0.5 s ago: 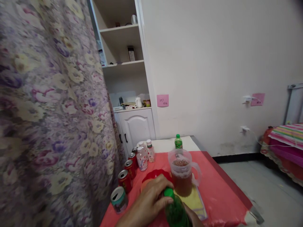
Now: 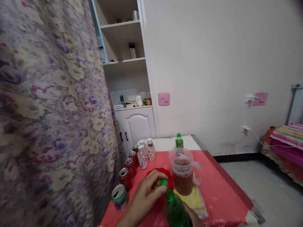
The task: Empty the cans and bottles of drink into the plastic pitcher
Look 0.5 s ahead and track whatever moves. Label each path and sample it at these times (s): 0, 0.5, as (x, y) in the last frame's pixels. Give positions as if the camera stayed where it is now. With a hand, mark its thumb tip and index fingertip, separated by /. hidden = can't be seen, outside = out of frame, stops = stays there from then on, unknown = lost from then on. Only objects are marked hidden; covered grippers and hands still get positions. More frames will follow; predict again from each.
green bottle cap: (163, 183) (136, 211)
left hand: (167, 189)/(167, 184) (136, 211)/(136, 206)

